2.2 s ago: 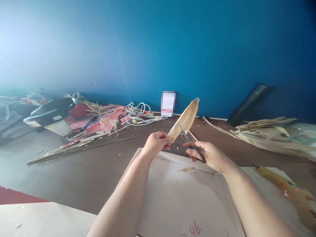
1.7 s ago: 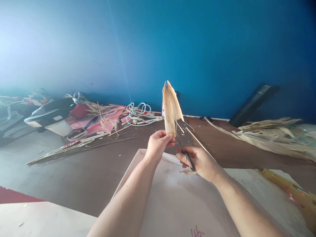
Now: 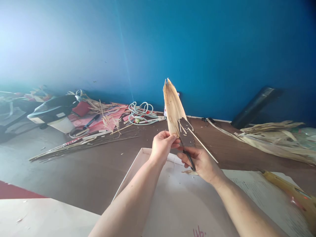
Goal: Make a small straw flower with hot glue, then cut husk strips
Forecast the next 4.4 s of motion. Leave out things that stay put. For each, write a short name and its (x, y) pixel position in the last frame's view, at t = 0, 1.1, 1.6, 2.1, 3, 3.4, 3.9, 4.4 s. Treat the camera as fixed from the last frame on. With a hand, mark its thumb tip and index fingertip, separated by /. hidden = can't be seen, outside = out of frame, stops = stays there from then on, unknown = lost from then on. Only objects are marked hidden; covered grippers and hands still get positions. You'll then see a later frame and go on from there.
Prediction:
dried corn husk: (173, 107) (170, 108) (168, 110) (166, 113) (174, 116) (174, 117) hidden hidden
right hand: (179, 155)/(175, 149) (180, 154)/(176, 152) (179, 155)/(176, 149) (178, 156)/(176, 152) (179, 153)/(177, 148) (180, 152)/(178, 148) (181, 152)/(179, 151) (180, 153)/(183, 159)

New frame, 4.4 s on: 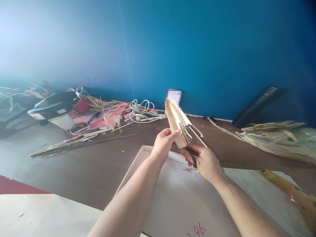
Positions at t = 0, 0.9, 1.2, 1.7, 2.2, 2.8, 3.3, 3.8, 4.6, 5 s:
black-handled scissors: (189, 149) (189, 150) (188, 151) (189, 151) (191, 152) (191, 152) (192, 152) (191, 152) (196, 143) (193, 145)
right hand: (181, 151)/(184, 157) (180, 152)/(183, 158) (180, 153)/(182, 157) (180, 153)/(184, 157) (183, 152)/(184, 155) (183, 152)/(184, 156) (183, 151)/(184, 156) (181, 152)/(180, 153) (191, 147)/(191, 141) (190, 151)/(188, 146)

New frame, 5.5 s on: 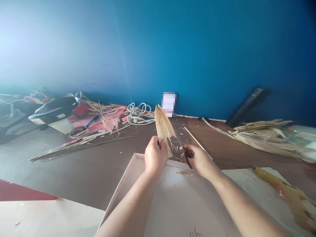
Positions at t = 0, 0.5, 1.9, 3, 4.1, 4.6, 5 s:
dried corn husk: (163, 126) (160, 125) (162, 122) (161, 114) (159, 114) (162, 116) (163, 116)
black-handled scissors: (184, 149) (176, 149) (196, 145) (188, 146) (184, 150) stops
left hand: (162, 142)/(160, 148) (161, 139)/(159, 146) (163, 133)/(161, 139) (171, 125)/(168, 127) (170, 125)/(167, 130) (173, 127)/(170, 130) (174, 127)/(170, 131)
right hand: (182, 156)/(180, 150) (177, 155)/(175, 153) (190, 150)/(190, 146) (183, 150)/(180, 147) (180, 153)/(178, 156) (180, 153)/(179, 153) (181, 152)/(179, 150)

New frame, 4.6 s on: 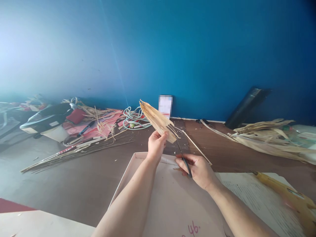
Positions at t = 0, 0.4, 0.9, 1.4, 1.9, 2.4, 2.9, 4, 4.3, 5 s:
dried corn husk: (157, 120) (159, 120) (158, 120) (158, 120) (158, 120) (158, 122) (157, 122) (155, 120) (154, 122) (165, 117)
left hand: (169, 132)/(166, 135) (170, 132)/(166, 136) (170, 132)/(167, 135) (170, 132)/(166, 136) (170, 132)/(166, 136) (171, 132)/(166, 136) (170, 132)/(166, 136) (168, 131)/(168, 135) (167, 132)/(169, 129) (167, 131)/(164, 136)

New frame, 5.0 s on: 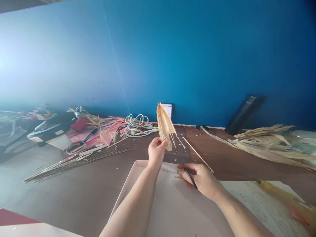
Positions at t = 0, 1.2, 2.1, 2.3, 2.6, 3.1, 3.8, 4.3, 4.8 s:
dried corn husk: (165, 124) (167, 124) (167, 125) (167, 125) (166, 124) (169, 126) (173, 131) (177, 131) (178, 131)
black-handled scissors: (184, 168) (183, 165) (183, 165) (183, 165) (183, 164) (184, 164) (186, 162) (186, 160) (186, 159)
left hand: (168, 139)/(165, 143) (171, 140)/(168, 144) (171, 140)/(167, 144) (171, 140)/(167, 144) (170, 140)/(168, 144) (173, 141)/(168, 145) (176, 143)/(172, 147) (179, 145)/(175, 149) (180, 145)/(176, 150)

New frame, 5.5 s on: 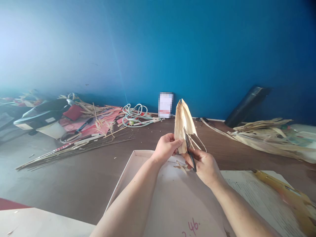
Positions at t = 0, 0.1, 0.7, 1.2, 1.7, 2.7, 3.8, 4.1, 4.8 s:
dried corn husk: (183, 122) (183, 123) (184, 122) (185, 121) (188, 121) (194, 123) (197, 125) (196, 126) (198, 128)
left hand: (184, 139)/(180, 142) (184, 139)/(180, 142) (184, 139)/(180, 141) (182, 138)/(178, 141) (180, 136)/(175, 140) (177, 132)/(172, 139) (179, 135)/(174, 140) (180, 136)/(172, 141) (182, 138)/(175, 144)
right hand: (183, 154)/(181, 155) (183, 155)/(181, 155) (183, 155)/(182, 156) (185, 156)/(183, 153) (185, 157)/(183, 152) (187, 155)/(185, 152) (191, 156)/(188, 153) (190, 158)/(186, 152) (189, 158)/(186, 153)

